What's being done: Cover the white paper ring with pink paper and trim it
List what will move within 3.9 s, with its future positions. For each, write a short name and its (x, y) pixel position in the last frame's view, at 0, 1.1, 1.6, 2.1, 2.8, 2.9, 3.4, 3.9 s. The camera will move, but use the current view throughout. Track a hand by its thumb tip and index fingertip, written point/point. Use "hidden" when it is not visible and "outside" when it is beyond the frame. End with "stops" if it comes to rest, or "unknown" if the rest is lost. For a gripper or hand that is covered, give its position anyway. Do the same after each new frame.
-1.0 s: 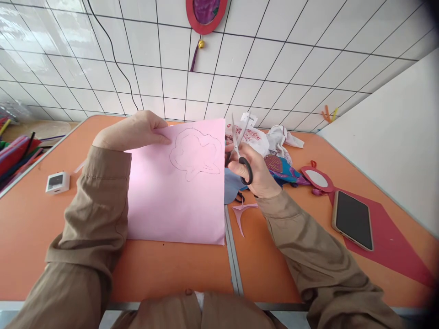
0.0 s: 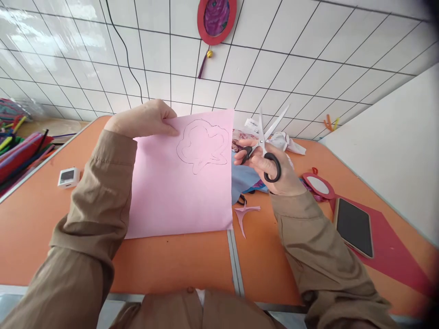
pink paper sheet with a drawn outline: (182, 175) (184, 194) (181, 199) (183, 199) (179, 167) (178, 161) (195, 187) (181, 169)
black-handled scissors: (262, 147) (230, 147) (232, 166) (237, 166) (247, 163) (245, 168) (247, 175) (245, 176)
left hand: (174, 134)/(161, 131) (203, 152)/(207, 150) (131, 171)/(122, 169) (137, 181)/(124, 185) (132, 117)/(124, 115) (133, 109)/(129, 107) (156, 183)/(156, 186) (143, 165)/(141, 164)
right hand: (251, 156)/(243, 144) (226, 161)/(220, 151) (227, 172)/(222, 164) (233, 173)/(226, 163) (238, 174)/(233, 167) (237, 177)/(234, 171) (236, 181)/(234, 172) (233, 179)/(233, 180)

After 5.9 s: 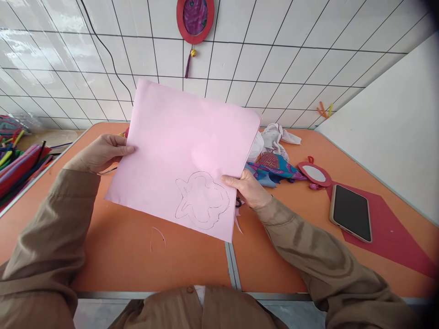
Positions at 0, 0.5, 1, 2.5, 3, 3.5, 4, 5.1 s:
pink paper sheet with a drawn outline: (185, 157) (209, 134) (203, 143) (185, 165) (184, 164) (183, 165) (181, 164) (173, 159)
black-handled scissors: hidden hidden hidden (231, 190) (242, 194) (239, 202) (236, 210) (239, 221)
left hand: (131, 149)/(136, 142) (132, 146)/(175, 144) (185, 176)/(185, 166) (166, 173)/(174, 169) (165, 173)/(173, 170) (165, 174)/(174, 171) (161, 171)/(171, 169) (160, 174)/(165, 165)
right hand: (220, 178)/(217, 174) (229, 163)/(227, 162) (217, 170)/(213, 172) (235, 195)/(228, 185) (250, 196)/(243, 195) unknown

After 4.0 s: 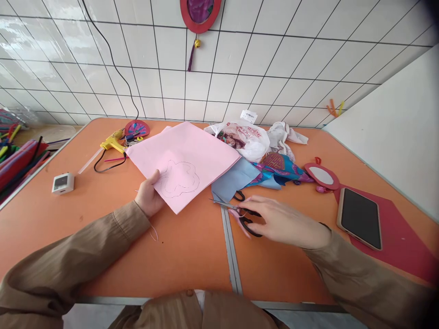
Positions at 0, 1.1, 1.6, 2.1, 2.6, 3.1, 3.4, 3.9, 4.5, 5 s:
pink paper sheet with a drawn outline: (182, 163) (173, 158) (188, 148) (193, 165) (196, 179) (196, 180) (195, 180) (193, 178) (190, 156) (178, 142)
black-handled scissors: (239, 212) (241, 224) (241, 224) (241, 224) (241, 224) (241, 224) (241, 224) (241, 224) (238, 211) (236, 209)
left hand: (161, 170)/(171, 167) (160, 174)/(165, 164) (157, 168)/(166, 159) (157, 184)/(163, 174) (159, 177)/(165, 175) (161, 181)/(166, 181) (163, 181)/(164, 183) (158, 180)/(164, 177) (151, 169)/(159, 166) (147, 162)/(152, 162)
right hand: (249, 220)/(241, 215) (222, 166)/(210, 167) unknown

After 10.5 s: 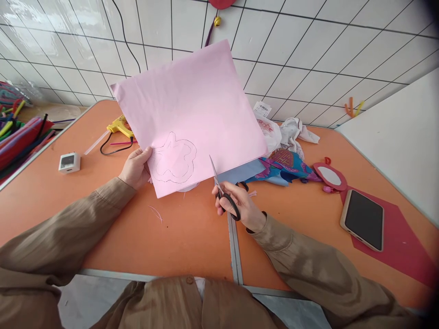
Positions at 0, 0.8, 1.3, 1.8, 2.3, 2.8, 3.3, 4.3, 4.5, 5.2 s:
pink paper sheet with a drawn outline: (189, 118) (192, 133) (190, 126) (191, 125) (190, 124) (190, 124) (191, 125) (193, 131) (197, 137) (195, 135)
right hand: (218, 197)/(214, 195) (216, 196)/(216, 196) (220, 200)/(215, 197) (216, 198)/(215, 197) (214, 200)/(216, 198) (212, 202)/(216, 199) (209, 207)/(215, 201) (224, 196)/(215, 199) (222, 195)/(215, 197) (220, 195)/(212, 196)

